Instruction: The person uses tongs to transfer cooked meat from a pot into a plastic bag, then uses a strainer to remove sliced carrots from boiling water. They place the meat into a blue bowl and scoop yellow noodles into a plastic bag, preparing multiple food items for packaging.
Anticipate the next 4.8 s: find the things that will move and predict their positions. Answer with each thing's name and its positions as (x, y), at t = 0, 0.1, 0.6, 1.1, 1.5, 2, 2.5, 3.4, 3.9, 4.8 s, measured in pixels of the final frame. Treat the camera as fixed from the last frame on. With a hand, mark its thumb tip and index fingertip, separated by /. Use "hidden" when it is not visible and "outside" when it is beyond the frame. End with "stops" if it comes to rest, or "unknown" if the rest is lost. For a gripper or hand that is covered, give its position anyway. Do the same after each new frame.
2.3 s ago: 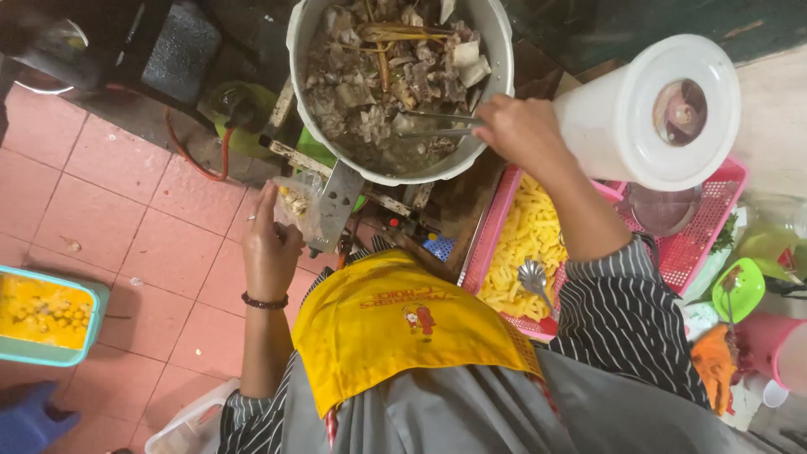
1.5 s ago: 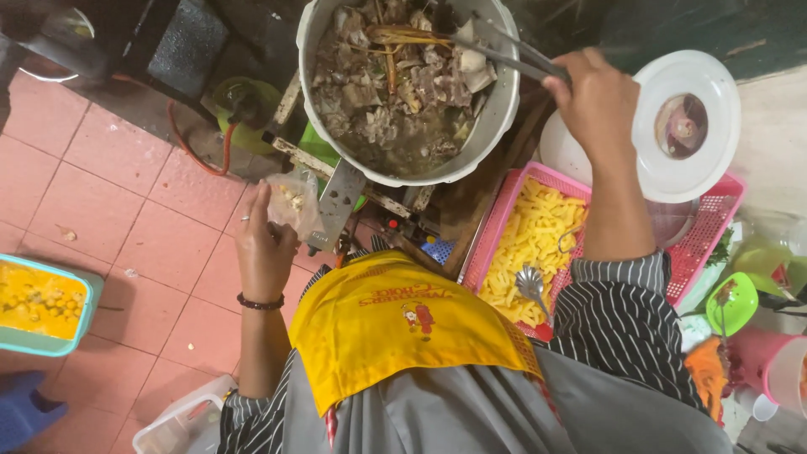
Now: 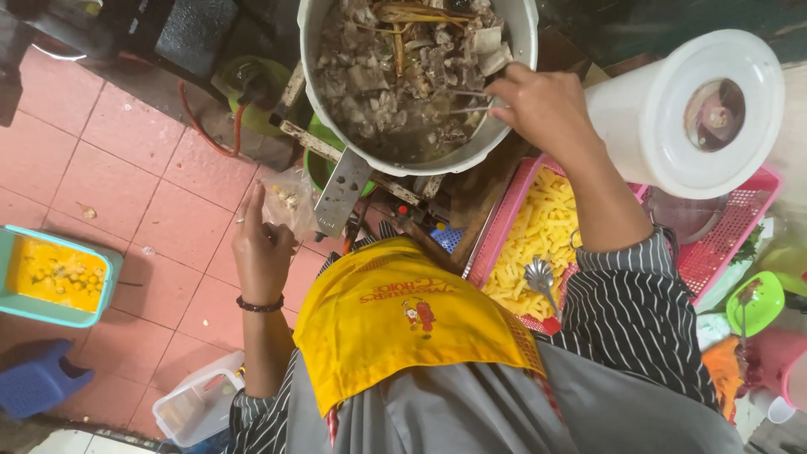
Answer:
metal tongs: (469, 101) (462, 116) (445, 105) (547, 45) (466, 122) (461, 83) (444, 47) (439, 132) (472, 97) (349, 183)
small clear plastic bag with meat: (289, 202) (287, 204) (291, 201) (287, 197) (295, 197) (285, 197) (284, 198) (284, 200) (285, 199) (313, 191)
left hand: (279, 232)/(263, 189) (278, 233)/(260, 189) (281, 231)/(263, 188) (280, 226)/(263, 182) (280, 229)/(265, 186) (277, 229)/(259, 182) (272, 234)/(262, 182) (270, 237)/(264, 188) (272, 232)/(265, 183) (309, 219)/(293, 171)
right hand: (496, 108)/(495, 87) (488, 121)/(486, 108) (488, 101)/(493, 95) (580, 67)/(594, 43) (494, 100)/(501, 112) (516, 81)/(516, 70) (485, 66)/(491, 39) (465, 131)/(461, 120) (515, 104)/(509, 86) (386, 183)/(384, 170)

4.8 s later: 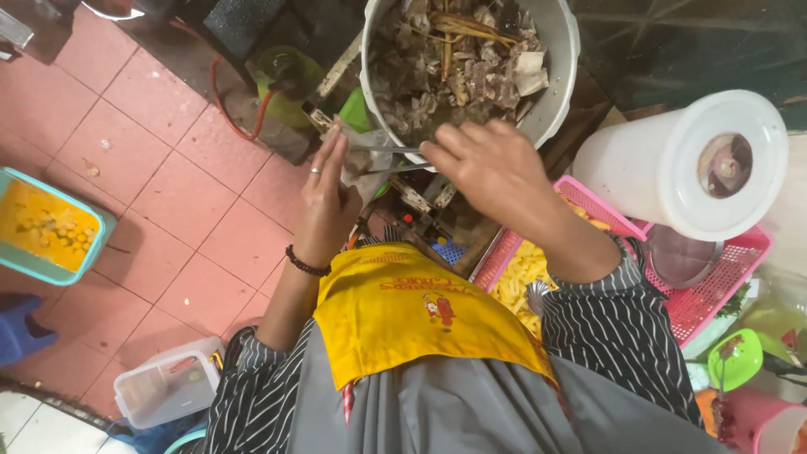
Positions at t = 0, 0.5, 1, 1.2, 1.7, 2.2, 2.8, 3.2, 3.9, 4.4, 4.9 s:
metal tongs: (398, 158) (502, 140) (510, 160) (575, 187) (622, 346) hidden hidden hidden hidden hidden hidden
small clear plastic bag with meat: (359, 161) (324, 184) (374, 234) (422, 260) (608, 376) outside hidden hidden hidden hidden hidden
long-handled metal mesh strainer: (683, 256) (683, 256) (683, 256) (683, 256) (683, 256) (683, 256) (683, 256) (683, 256) (690, 253) (736, 197) outside
empty clear plastic bag: hidden hidden hidden hidden hidden hidden outside (740, 436) hidden hidden hidden
left hand: (348, 189)/(347, 138) (315, 208)/(313, 160) (354, 257)/(364, 213) (397, 285)/(413, 241) (574, 381)/(619, 359) outside (602, 452)/(626, 436) (571, 432)/(585, 405) (449, 414)/(445, 381) (277, 391)/(268, 356) (135, 400)/(117, 372)
right hand: (434, 163)/(434, 151) (526, 169)/(531, 149) (534, 197)/(542, 176) (584, 239)/(598, 216) (620, 385)/(633, 371) outside/(698, 444) outside (717, 427)/(736, 431) (635, 275)/(634, 282) (478, 308)/(503, 289) (266, 170)/(271, 135)

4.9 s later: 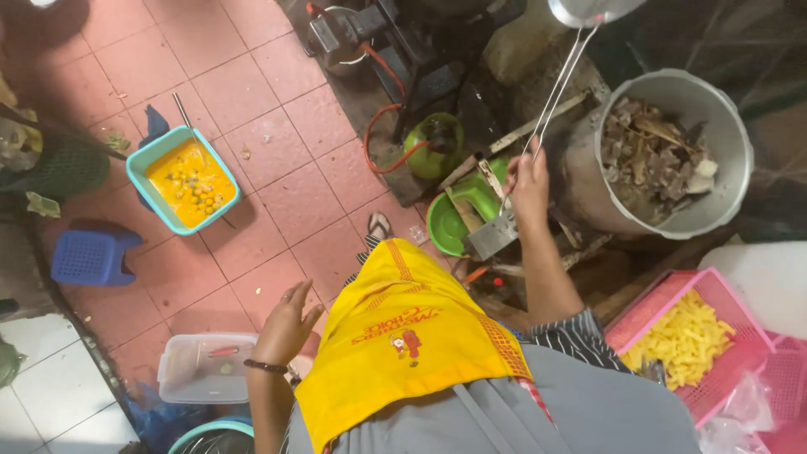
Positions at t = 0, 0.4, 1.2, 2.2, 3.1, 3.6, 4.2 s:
long-handled metal mesh strainer: (593, 8) outside outside outside outside outside outside
left hand: (320, 309)/(309, 282) (262, 181)/(252, 159) (270, 15)/outside outside outside outside outside
right hand: (528, 158)/(536, 139) (519, 16)/(522, 1) outside outside outside (377, 35)/(386, 35) (357, 44)/(360, 39)

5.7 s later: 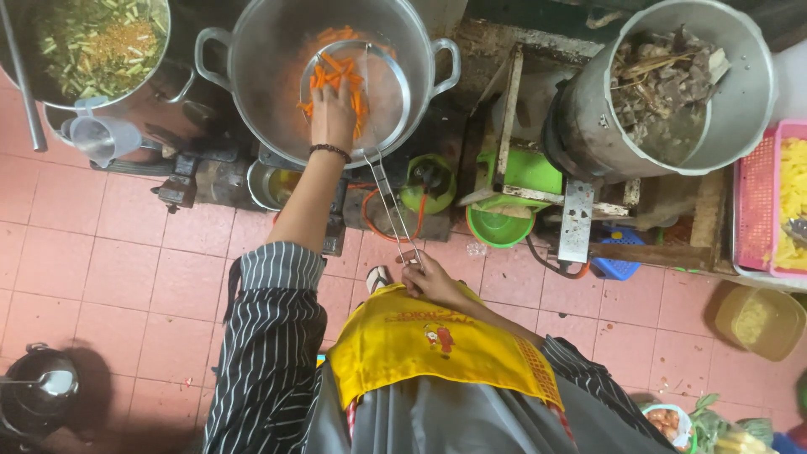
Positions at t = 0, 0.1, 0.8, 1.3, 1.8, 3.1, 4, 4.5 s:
long-handled metal mesh strainer: (356, 97) (354, 94) (306, 96) (325, 85) (330, 67) (367, 33) (295, 71) (196, 29)
left hand: (353, 96)/(345, 79) (353, 111)/(340, 83) (390, 245)/(392, 237) (390, 251)/(397, 247) (396, 258)/(398, 254) (398, 260)/(400, 266) (404, 268)/(406, 268) (382, 259)/(383, 260)
right hand: (405, 271)/(398, 263) (406, 269)/(398, 259) (396, 261)/(388, 257) (419, 255)/(410, 224) (424, 250)/(415, 225) (435, 233)/(425, 208) (407, 218)/(401, 214) (358, 256)/(332, 218)

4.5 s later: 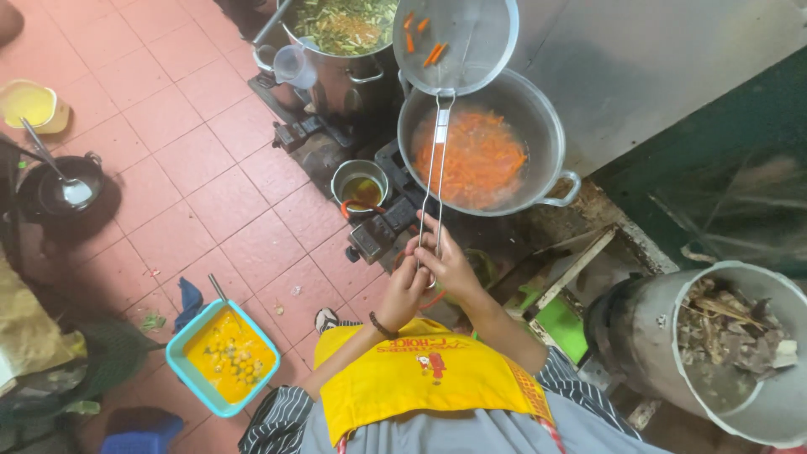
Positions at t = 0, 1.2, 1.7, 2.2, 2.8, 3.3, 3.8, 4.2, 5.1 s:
long-handled metal mesh strainer: (455, 38) hidden outside outside outside outside outside outside outside
left hand: (430, 271)/(429, 273) (122, 289)/(129, 290) (91, 126)/(97, 130) (94, 44)/(96, 49) outside outside outside outside outside
right hand: (418, 252)/(421, 213) outside outside outside outside outside outside outside outside

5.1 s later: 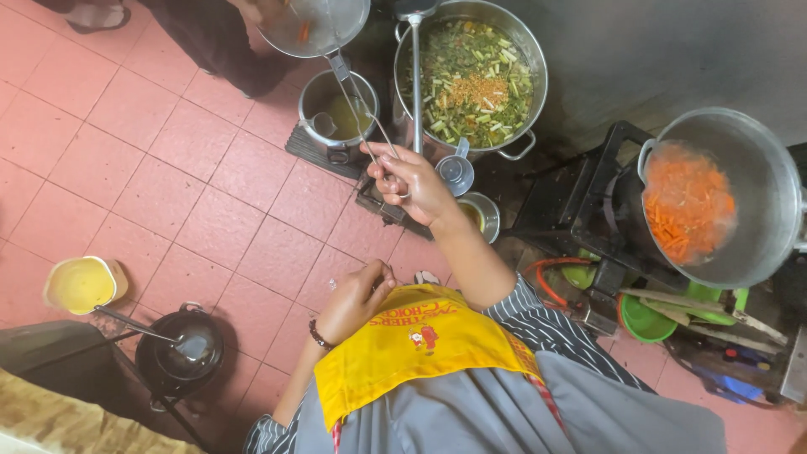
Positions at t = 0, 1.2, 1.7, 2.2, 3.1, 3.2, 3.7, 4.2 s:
long-handled metal mesh strainer: (313, 15) (287, 28) (299, 16) (442, 27) (806, 258) (777, 276) (780, 234) (744, 227)
left hand: (394, 283)/(387, 282) (389, 284)/(385, 281) (391, 287)/(386, 285) (450, 296)/(447, 294) (628, 395)/(626, 389) (637, 400)/(633, 392) (662, 392)/(660, 385) (663, 373)/(657, 366)
right hand: (386, 155)/(366, 145) (362, 165)/(346, 155) (370, 164)/(355, 151) (472, 196)/(454, 178) (794, 434)/(794, 405) (797, 450)/(786, 430) (781, 371)/(790, 347) (755, 364)/(762, 344)

